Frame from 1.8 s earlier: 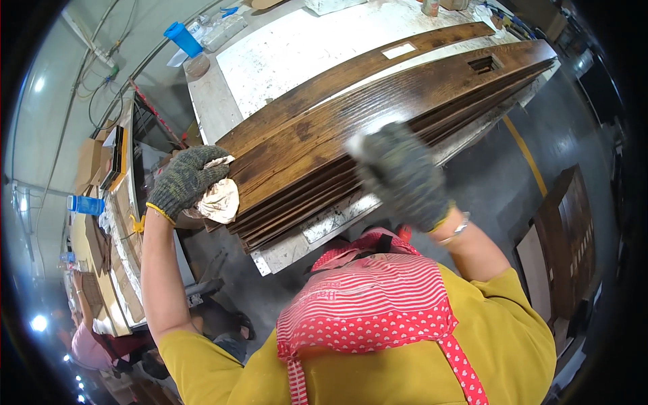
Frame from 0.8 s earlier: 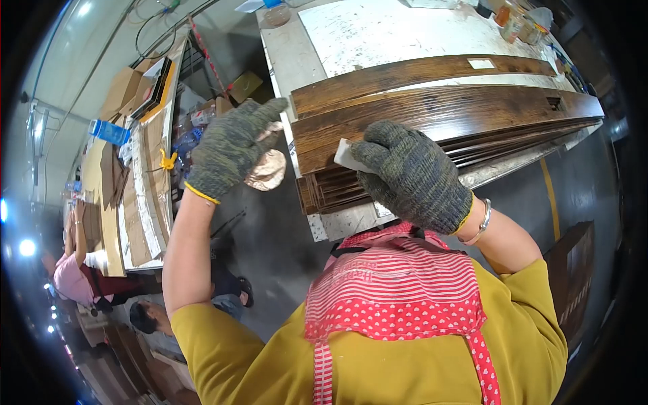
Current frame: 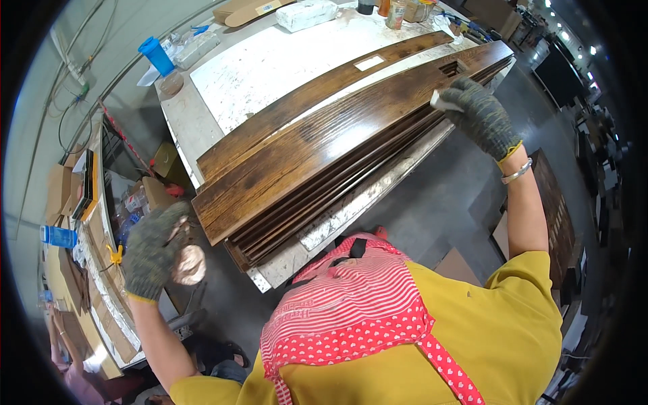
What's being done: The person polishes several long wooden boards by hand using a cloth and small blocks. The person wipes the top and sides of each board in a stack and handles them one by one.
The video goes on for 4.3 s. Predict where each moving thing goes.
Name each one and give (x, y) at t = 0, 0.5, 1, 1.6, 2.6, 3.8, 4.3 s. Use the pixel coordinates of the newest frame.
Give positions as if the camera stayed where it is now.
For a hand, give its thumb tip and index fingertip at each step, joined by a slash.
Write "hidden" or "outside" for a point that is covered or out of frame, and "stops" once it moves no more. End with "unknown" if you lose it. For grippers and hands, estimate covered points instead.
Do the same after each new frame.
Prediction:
stained white cloth: (188, 263) (336, 267) (337, 253) (328, 256) (322, 242) (334, 234) (334, 236)
small white sanding block: (438, 100) (206, 197) (183, 176) (229, 160) (321, 111) (228, 154) (309, 117)
wide wooden board with rectangular cutout: (364, 119) (363, 121) (339, 130) (356, 118) (379, 115) (358, 135) (373, 129)
left hand: (186, 236)/(185, 208) (318, 212)/(294, 185) (311, 208)/(292, 183) (307, 211)/(292, 186) (290, 206)/(266, 200) (293, 201)/(271, 200) (290, 211)/(268, 207)
right hand: (447, 113)/(438, 100) (222, 178)/(202, 180) (186, 170)/(182, 174) (232, 165)/(236, 151) (327, 112)/(324, 105) (245, 145)/(220, 150) (308, 111)/(295, 121)

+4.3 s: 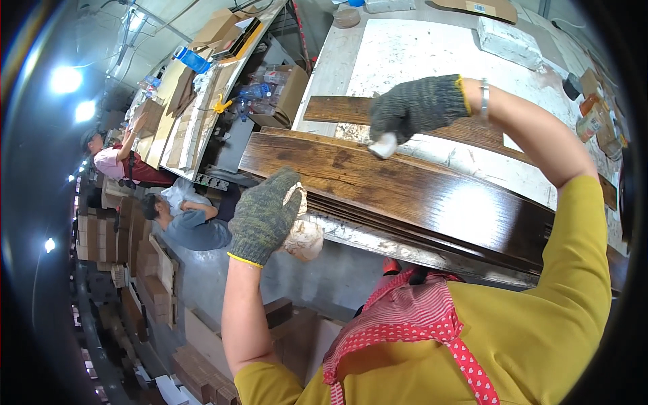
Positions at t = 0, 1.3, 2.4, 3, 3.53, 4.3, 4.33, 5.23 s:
stained white cloth: (304, 237) (318, 215) (435, 259) (430, 254) (452, 263) (549, 304) (551, 303) (541, 297)
small white sanding block: (383, 146) (493, 184) (517, 191) (545, 204) (567, 209) (589, 231) (595, 234) (610, 233)
wide wooden board with rectangular cutout: (456, 206) (486, 217) (492, 217) (484, 212) (532, 228) (566, 252) (567, 252) (562, 246)
left hand: (295, 195)/(292, 178) (328, 165)/(312, 162) (461, 208)/(439, 199) (450, 206)/(435, 197) (478, 211)/(458, 205) (562, 266)/(559, 248) (563, 266)/(560, 248) (558, 262)/(552, 242)
right hand: (386, 140)/(367, 139) (503, 182)/(485, 174) (529, 194)/(513, 182) (554, 205)/(542, 194) (573, 217)/(565, 202) (592, 229)/(585, 224) (598, 232)/(591, 227) (613, 238)/(608, 227)

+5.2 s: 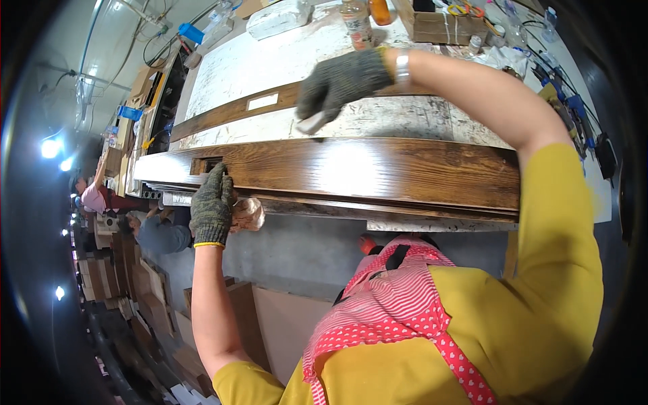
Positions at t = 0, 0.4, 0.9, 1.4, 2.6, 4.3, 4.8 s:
stained white cloth: (248, 214) (247, 214) (263, 213) (273, 215) (271, 214) (449, 68) (513, 161)
small white sanding block: (311, 124) (440, 135) (376, 119) (447, 114) (543, 144) (583, 133) (556, 116)
wide wooden board with rectangular cutout: (283, 165) (299, 165) (330, 167) (350, 168) (367, 171) (350, 176) (367, 175)
left hand: (227, 179)/(221, 167) (224, 180)/(219, 167) (249, 173)/(243, 161) (275, 164)/(264, 166) (268, 163)/(257, 160) (447, 63)/(433, 58) (505, 205)/(528, 176)
right hand: (327, 125)/(307, 119) (450, 138)/(427, 128) (392, 122)/(371, 109) (459, 117)/(438, 106) (546, 143)/(533, 133) (582, 157)/(582, 121) (546, 153)/(563, 119)

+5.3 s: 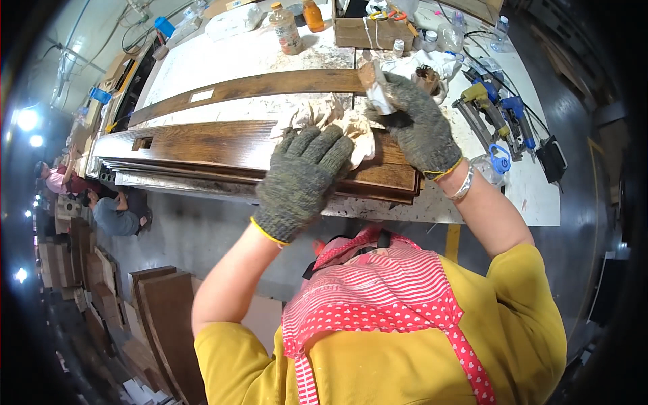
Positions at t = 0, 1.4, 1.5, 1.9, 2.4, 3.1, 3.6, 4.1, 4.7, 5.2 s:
stained white cloth: (329, 118) (251, 127) (295, 144) (202, 140) (166, 139) (210, 136) (216, 141) (203, 144) (159, 172) (174, 162)
small white sanding block: (376, 87) (375, 94) (358, 99) (367, 109) (368, 102) (356, 104) (369, 110) (358, 105) (364, 110) (282, 190)
wide wooden board with rectangular cutout: (213, 144) (186, 139) (196, 145) (230, 144) (197, 139) (237, 139) (188, 136) (213, 140) (223, 142) (243, 147)
left hand: (337, 166)/(343, 143) (270, 171)/(268, 139) (320, 194)/(334, 164) (212, 174)/(219, 146) (168, 165)/(172, 144) (206, 167)/(216, 141) (214, 172)/(222, 142) (188, 171)/(191, 142) (151, 169)/(150, 145) (163, 168)/(166, 145)
right hand: (384, 116)/(380, 82) (386, 124)/(380, 83) (373, 124)/(364, 96) (378, 125)/(374, 101) (378, 129)/(367, 100) (374, 133)/(352, 107) (375, 141)/(370, 111) (373, 136)/(355, 110) (362, 131)/(371, 105) (284, 202)/(280, 175)

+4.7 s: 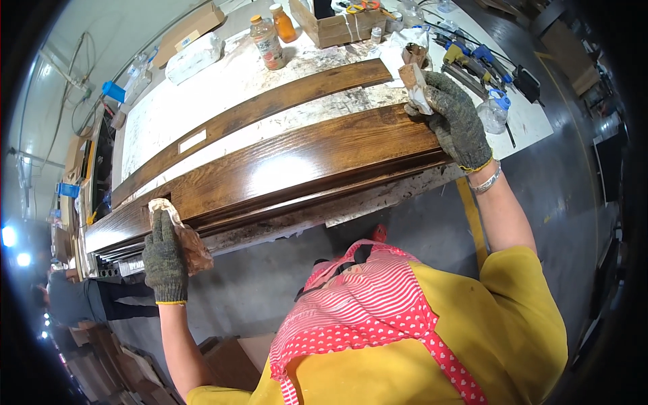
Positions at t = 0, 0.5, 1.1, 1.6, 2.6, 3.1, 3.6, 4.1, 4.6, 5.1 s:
stained white cloth: (184, 238) (203, 217) (204, 214) (205, 214) (260, 202) (269, 182) (220, 178) (175, 199) (144, 210) (127, 222)
small white sanding block: (415, 88) (392, 181) (382, 177) (393, 170) (425, 83) (411, 89) (431, 83) (251, 125) (263, 117) (255, 118)
wide wooden board with rectangular cutout: (248, 177) (251, 181) (244, 180) (244, 179) (287, 157) (294, 151) (195, 182) (199, 187) (189, 192) (168, 200)
left hand: (172, 239)/(161, 211) (191, 230)/(185, 201) (195, 229)/(192, 204) (196, 232)/(192, 202) (240, 206)/(241, 172) (255, 200)/(261, 172) (231, 209)/(220, 183) (190, 246)/(170, 207) (151, 240)/(141, 220) (143, 245)/(128, 224)
right hand: (420, 107)/(418, 82) (394, 192)/(390, 164) (382, 191)/(394, 163) (390, 189)/(403, 157) (430, 84)/(423, 71) (419, 90)/(408, 79) (441, 95)/(429, 77) (252, 127)/(253, 114) (265, 125)/(264, 106) (262, 126)/(253, 110)

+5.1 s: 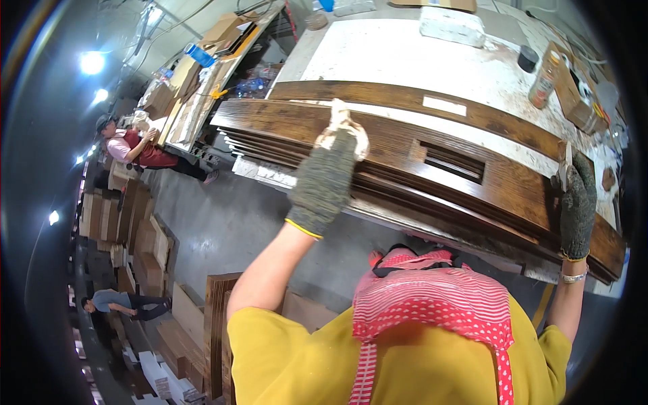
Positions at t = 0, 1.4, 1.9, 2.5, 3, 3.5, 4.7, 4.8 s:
stained white cloth: (344, 132) (235, 115) (229, 117) (201, 139) (265, 104) (288, 63) (302, 93) (313, 93)
small white sanding block: (565, 166) (550, 154) (557, 158) (553, 151) (557, 161) (533, 144) (540, 151) (539, 151)
wide wooden board with rectangular cutout: (405, 147) (400, 159) (401, 155) (404, 153) (407, 158) (421, 169) (412, 166) (411, 166)
left hand: (344, 172)/(348, 137) (231, 132)/(227, 107) (229, 138)/(226, 117) (194, 124)/(199, 120) (261, 121)/(256, 107) (273, 78)/(274, 63) (302, 106)/(310, 92) (309, 107)/(317, 93)
right hand: (566, 178)/(567, 159) (550, 175)/(550, 151) (562, 177)/(559, 150) (557, 171)/(558, 148) (558, 180)/(558, 153) (532, 171)/(531, 142) (537, 177)/(542, 147) (537, 176)/(541, 146)

